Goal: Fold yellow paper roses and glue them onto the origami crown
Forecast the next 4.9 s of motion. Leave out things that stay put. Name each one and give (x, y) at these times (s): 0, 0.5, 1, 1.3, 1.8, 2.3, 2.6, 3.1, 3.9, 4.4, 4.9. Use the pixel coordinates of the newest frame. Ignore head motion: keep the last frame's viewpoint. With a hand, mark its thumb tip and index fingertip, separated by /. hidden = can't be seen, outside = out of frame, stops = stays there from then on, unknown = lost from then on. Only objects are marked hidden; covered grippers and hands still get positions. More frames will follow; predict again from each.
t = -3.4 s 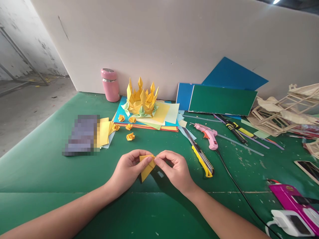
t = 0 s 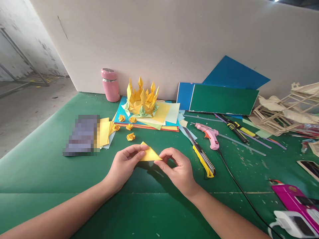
left hand: (148, 150)/(148, 148) (149, 152)/(147, 144) (150, 153)/(149, 150) (150, 154)/(149, 150) (151, 154)/(148, 152) (154, 156)/(150, 153) (155, 158)/(152, 155) (156, 162)/(153, 154) (155, 165)/(154, 157) (156, 164)/(156, 158) (155, 163)/(156, 159)
right hand: (156, 159)/(160, 162) (156, 161)/(160, 164) (157, 164)/(160, 166) (155, 162)/(160, 164) (156, 161)/(161, 162) (157, 163)/(156, 164) (157, 161)/(157, 167) (154, 163)/(154, 167) (152, 160)/(158, 166) stops

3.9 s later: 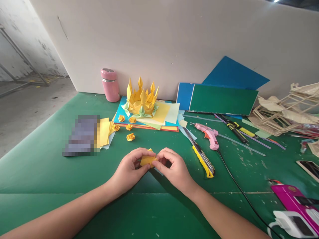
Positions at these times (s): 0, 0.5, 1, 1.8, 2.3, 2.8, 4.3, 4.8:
left hand: (155, 165)/(154, 157) (155, 164)/(156, 158) (154, 163)/(156, 159) (152, 165)/(157, 160) (156, 167)/(157, 159) (157, 165)/(157, 160) (156, 160)/(154, 151) (155, 162)/(147, 145)
right hand: (152, 160)/(157, 166) (153, 162)/(158, 167) (152, 162)/(158, 168) (152, 162)/(159, 165) (152, 162)/(160, 164) (151, 162)/(159, 165) (159, 155)/(157, 175) (160, 157)/(159, 159)

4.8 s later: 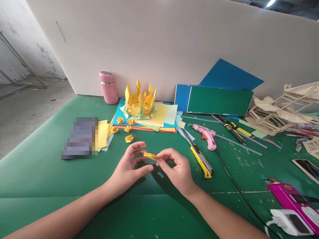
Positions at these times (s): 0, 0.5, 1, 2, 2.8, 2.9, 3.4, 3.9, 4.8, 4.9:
folded yellow paper: (151, 156) (150, 157) (149, 158) (148, 162) stops
left hand: (153, 164)/(145, 147) (149, 156)/(147, 153) (151, 159)/(152, 157) (153, 163)/(150, 164) (153, 162)/(147, 164) (152, 161)/(146, 161) (151, 157)/(149, 156) (149, 152)/(150, 151) (152, 157)/(156, 158) (152, 159)/(156, 159)
right hand: (157, 158)/(157, 160) (154, 163)/(153, 158) (154, 160)/(153, 162) (155, 160)/(157, 165) (154, 159)/(153, 162) (154, 159)/(152, 160) (157, 162)/(150, 166) (152, 165)/(146, 166) (151, 167)/(149, 165) (152, 165)/(150, 168)

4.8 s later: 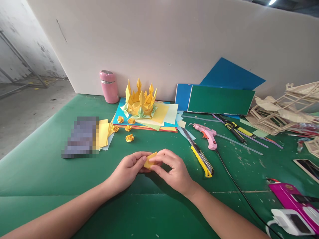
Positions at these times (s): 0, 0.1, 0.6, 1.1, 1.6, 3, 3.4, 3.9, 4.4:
folded yellow paper: (150, 161) (150, 161) (151, 166) (153, 170) (154, 169) (150, 157) stops
left hand: (152, 156)/(156, 157) (153, 158)/(157, 158) (156, 172)/(159, 162) (157, 167)/(162, 163) (159, 165)/(161, 165) (153, 155)/(149, 159) (153, 156)/(148, 160) (154, 158)/(148, 161) (157, 164)/(148, 161)
right hand: (152, 166)/(149, 164) (153, 164)/(151, 167) (153, 162)/(153, 168) (152, 161)/(152, 167) (152, 162)/(154, 164) (154, 163)/(150, 166) (157, 159)/(153, 158) (156, 158)/(157, 162) (154, 160)/(157, 162)

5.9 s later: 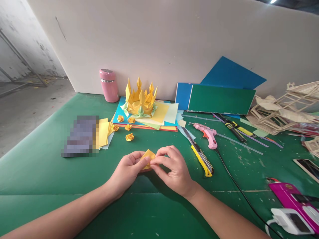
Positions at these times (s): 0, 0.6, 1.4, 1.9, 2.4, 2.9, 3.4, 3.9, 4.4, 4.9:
left hand: (154, 156)/(153, 161) (155, 155)/(154, 163) (158, 163)/(157, 164) (154, 157)/(149, 155) (149, 159)/(148, 163) (149, 158)/(141, 157) (153, 155)/(154, 154) (151, 154)/(149, 153) (152, 155)/(152, 154) (151, 153)/(152, 154)
right hand: (154, 163)/(150, 166) (156, 160)/(155, 163) (157, 159)/(160, 161) (153, 159)/(157, 161) (154, 160)/(155, 163) (153, 167)/(154, 163) (153, 165)/(151, 164) (152, 161)/(152, 160) stops

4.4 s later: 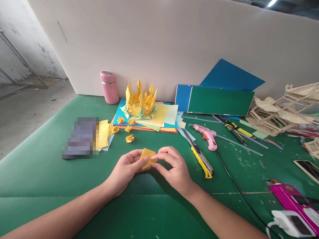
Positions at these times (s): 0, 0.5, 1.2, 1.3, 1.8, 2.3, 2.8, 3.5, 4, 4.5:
left hand: (152, 156)/(152, 155) (151, 155)/(153, 155) (156, 161)/(156, 157) (156, 161)/(156, 157) (156, 161)/(156, 158) (155, 159)/(154, 158) (152, 157)/(153, 158) (149, 153)/(151, 151) (152, 157)/(153, 158) (158, 172)/(163, 163)
right hand: (153, 162)/(151, 161) (153, 162)/(152, 163) (158, 157)/(159, 164) (158, 157)/(159, 163) (157, 158)/(159, 165) (155, 157)/(156, 160) (155, 158)/(154, 157) (152, 165)/(145, 169) (151, 166)/(147, 168) (151, 163)/(153, 168)

